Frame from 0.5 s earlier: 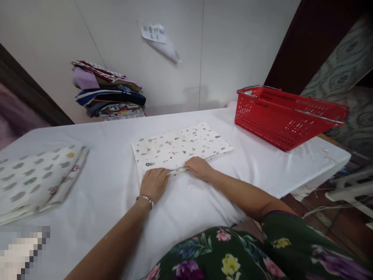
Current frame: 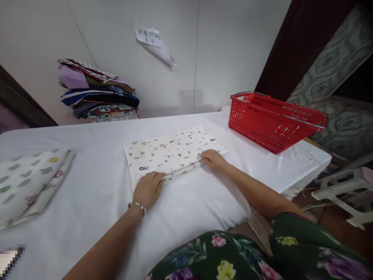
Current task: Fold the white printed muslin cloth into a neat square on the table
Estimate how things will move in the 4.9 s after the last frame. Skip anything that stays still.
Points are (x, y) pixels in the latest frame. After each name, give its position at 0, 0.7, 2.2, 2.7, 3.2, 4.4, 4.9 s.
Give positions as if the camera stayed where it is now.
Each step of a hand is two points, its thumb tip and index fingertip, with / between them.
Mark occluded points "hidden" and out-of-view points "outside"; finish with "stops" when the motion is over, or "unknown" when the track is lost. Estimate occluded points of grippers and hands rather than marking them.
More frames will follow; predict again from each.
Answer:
left hand: (163, 180)/(165, 176) (163, 180)/(165, 176) (162, 177)/(164, 174) (162, 180)/(164, 176) (162, 182)/(165, 177) (159, 184)/(162, 178) (142, 189)/(154, 181)
right hand: (204, 160)/(199, 160) (212, 156)/(210, 156) (212, 156)/(209, 156) (216, 154)/(213, 152) (222, 147)/(225, 149) (221, 148)/(225, 151) (224, 145)/(225, 145)

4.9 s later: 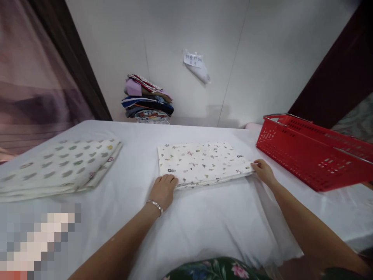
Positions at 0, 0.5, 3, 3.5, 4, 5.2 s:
left hand: (168, 188)/(178, 184) (176, 199)/(184, 194) (165, 151)/(165, 152) unknown

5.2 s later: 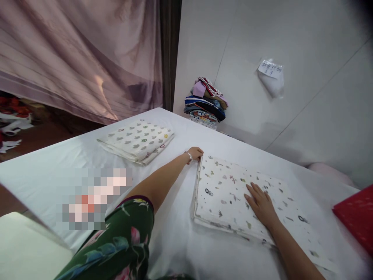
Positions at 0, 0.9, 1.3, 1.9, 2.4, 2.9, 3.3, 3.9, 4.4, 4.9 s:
white muslin cloth with small colourful prints: (252, 198) (251, 196) (250, 197) (251, 197) (244, 196) (240, 194) stops
left hand: (203, 155)/(204, 154) (201, 154)/(203, 153) (198, 156)/(203, 154) (201, 155)/(204, 153) (200, 153)/(203, 152) (217, 180)/(218, 170) (215, 180)/(213, 167) (215, 180)/(213, 167) (218, 198)/(219, 182) (210, 215)/(218, 200)
right hand: (247, 197)/(246, 186) (247, 197)/(246, 186) (247, 197)/(246, 186) (247, 197)/(246, 186) (246, 194)/(246, 184) (251, 199)/(250, 187) (271, 189)/(274, 181) (271, 195)/(273, 188) (274, 216)/(273, 205) (306, 237)/(307, 227)

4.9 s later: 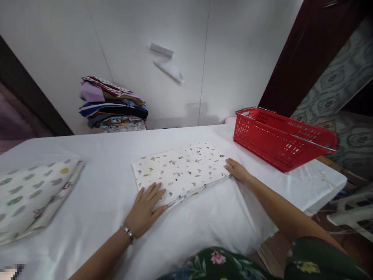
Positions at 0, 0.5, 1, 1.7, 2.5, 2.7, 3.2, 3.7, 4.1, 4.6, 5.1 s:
white muslin cloth with small colourful prints: (180, 171) (182, 171) (181, 172) (180, 175) (190, 172) (179, 180) (186, 173) stops
left hand: (163, 206)/(165, 190) (162, 215)/(164, 206) (161, 216)/(161, 209) (157, 219)/(161, 212) (153, 226)/(157, 217) (156, 221)/(155, 217) (129, 185)/(133, 183) (140, 162)/(137, 167) (134, 161)/(132, 165) (151, 165)/(147, 159) (165, 185)/(161, 174)
right hand: (226, 166)/(226, 161) (236, 164)/(236, 163) (238, 165)/(240, 170) (236, 168)/(238, 169) (235, 167)/(235, 165) (217, 167)/(215, 161) (176, 184)/(176, 173) (176, 184)/(176, 174) (176, 184)/(175, 174) (175, 183)/(174, 173) (174, 183)/(173, 172)

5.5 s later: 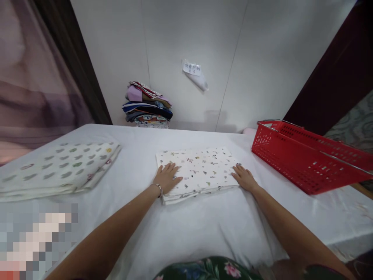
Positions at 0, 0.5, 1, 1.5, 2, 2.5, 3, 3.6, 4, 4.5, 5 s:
left hand: (181, 177)/(179, 167) (188, 191)/(186, 178) (186, 194)/(187, 179) (186, 194)/(187, 178) (188, 193)/(186, 179) (187, 192)/(186, 186) (186, 198)/(185, 193) (186, 197)/(183, 194) (183, 192)/(180, 195) (184, 198)/(182, 197) (182, 193)/(180, 195)
right hand: (231, 172)/(232, 166) (211, 166)/(212, 159) (186, 156)/(188, 150) (198, 151)/(200, 147) (229, 161)/(230, 157) (232, 180)/(229, 177) (209, 189)/(205, 185) (203, 189)/(199, 188) (204, 188)/(200, 187) (202, 190)/(198, 188) (202, 192)/(197, 189)

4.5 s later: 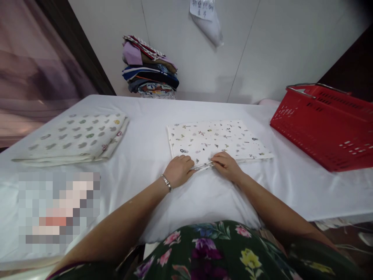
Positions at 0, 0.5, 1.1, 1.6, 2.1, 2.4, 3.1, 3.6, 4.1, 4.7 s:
left hand: (195, 170)/(193, 169) (193, 165)/(191, 167) (192, 171)/(190, 170) (187, 173)/(189, 170) (181, 168)/(185, 170) (177, 170)/(184, 167) (176, 173)/(183, 171) (180, 174)/(182, 174) (171, 150)/(173, 145) (171, 126)/(167, 130)
right hand: (214, 163)/(209, 161) (214, 165)/(208, 162) (214, 163)/(209, 162) (212, 168)/(207, 164) (211, 168)/(206, 166) (210, 168)/(206, 165) (209, 170)/(206, 168) (196, 183)/(190, 167) (178, 183)/(173, 163) (177, 186)/(172, 165)

